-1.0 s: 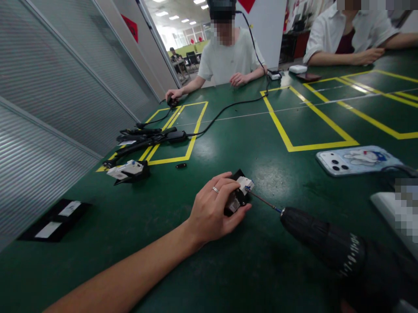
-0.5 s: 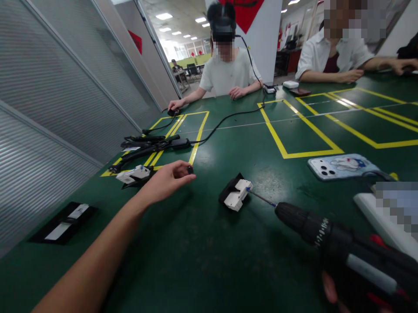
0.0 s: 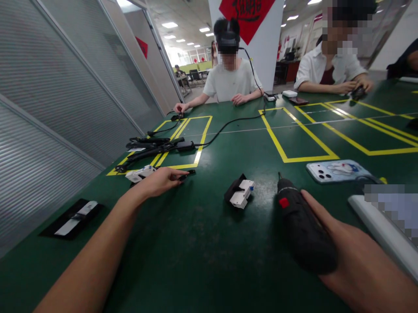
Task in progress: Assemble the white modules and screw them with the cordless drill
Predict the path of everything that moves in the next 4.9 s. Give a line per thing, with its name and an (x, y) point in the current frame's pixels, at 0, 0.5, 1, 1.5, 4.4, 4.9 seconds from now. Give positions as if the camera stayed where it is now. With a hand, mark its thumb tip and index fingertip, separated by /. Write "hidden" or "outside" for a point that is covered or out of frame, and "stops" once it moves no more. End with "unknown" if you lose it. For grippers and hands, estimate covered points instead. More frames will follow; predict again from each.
black cordless drill: hidden (280, 205) (272, 200) (275, 198) stops
white module: (242, 194) (242, 194) (242, 194) (242, 194) (219, 174) (163, 200)
black plastic module housing: (233, 187) (233, 187) (233, 187) (233, 187) (169, 209) (162, 219)
small black plastic clip: (183, 177) (186, 181) (189, 178) (190, 178) (195, 178) (195, 178)
left hand: (182, 182)/(190, 174) (183, 181)/(192, 181) (186, 180)/(189, 179) (186, 179)/(187, 177) (165, 199)/(171, 195) (159, 211)/(161, 200)

